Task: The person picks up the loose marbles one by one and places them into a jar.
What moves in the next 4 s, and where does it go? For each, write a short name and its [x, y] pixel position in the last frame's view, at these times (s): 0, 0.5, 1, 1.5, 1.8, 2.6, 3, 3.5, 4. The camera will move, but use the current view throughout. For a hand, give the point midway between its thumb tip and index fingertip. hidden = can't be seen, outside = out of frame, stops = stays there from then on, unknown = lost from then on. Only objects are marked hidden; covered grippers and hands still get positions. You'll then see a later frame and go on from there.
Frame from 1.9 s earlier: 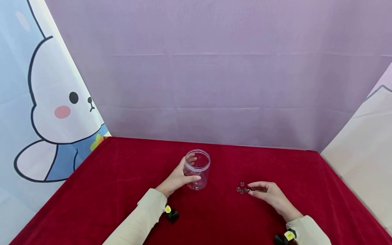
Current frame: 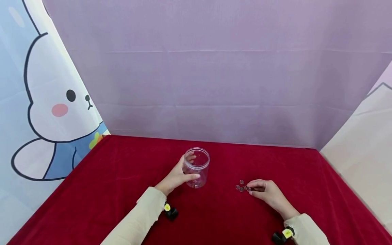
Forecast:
clear glass marble: [249, 189] [249, 189] [249, 189] [249, 190] [249, 188] [248, 181] [245, 180] [239, 179] [234, 178]
right hand: [246, 189] [246, 190] [246, 190] [246, 191] [247, 190] [246, 182] [244, 181] [238, 180] [233, 180]

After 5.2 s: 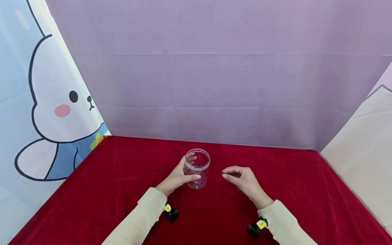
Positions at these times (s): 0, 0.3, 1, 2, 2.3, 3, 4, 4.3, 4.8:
clear glass marble: [223, 173] [221, 171] [216, 165] [212, 158] [211, 156] [207, 154] [206, 154] [205, 160] hidden
right hand: [222, 175] [219, 172] [214, 167] [211, 159] [210, 156] [206, 154] stops

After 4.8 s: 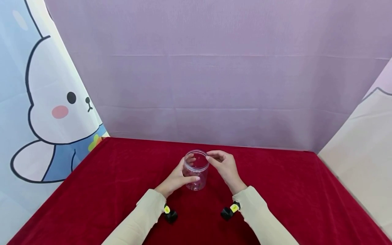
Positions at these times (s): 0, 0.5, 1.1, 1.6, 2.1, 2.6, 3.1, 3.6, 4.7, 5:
right hand: [206, 155] [213, 156] [220, 163] [227, 170] [231, 173] [240, 174] [244, 178] [243, 186] [241, 192] [241, 193]

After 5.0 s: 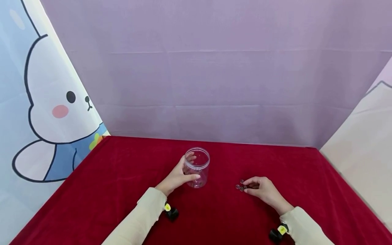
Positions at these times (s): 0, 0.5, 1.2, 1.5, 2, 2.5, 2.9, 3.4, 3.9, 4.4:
clear glass marble: [245, 186] [245, 187] [245, 185] [246, 185] [246, 184] [245, 180] [242, 178] [240, 176] [235, 174] [233, 172]
right hand: [243, 189] [242, 189] [243, 188] [243, 187] [244, 185] [243, 181] [241, 179] [238, 178] [235, 176] [232, 175]

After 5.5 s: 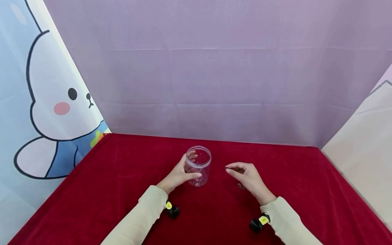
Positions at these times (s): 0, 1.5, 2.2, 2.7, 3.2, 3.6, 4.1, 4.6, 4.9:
clear glass marble: [227, 168] [219, 164] [216, 161] [215, 157] [215, 154] [212, 152] [208, 152] hidden hidden
right hand: [225, 170] [217, 165] [215, 163] [214, 159] [213, 156] [210, 152] stops

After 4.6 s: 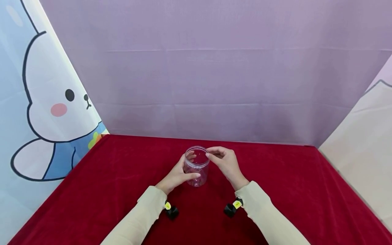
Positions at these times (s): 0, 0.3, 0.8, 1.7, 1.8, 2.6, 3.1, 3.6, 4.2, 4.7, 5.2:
right hand: [205, 152] [207, 153] [219, 159] [237, 166] [238, 167] [239, 174] [239, 177] stops

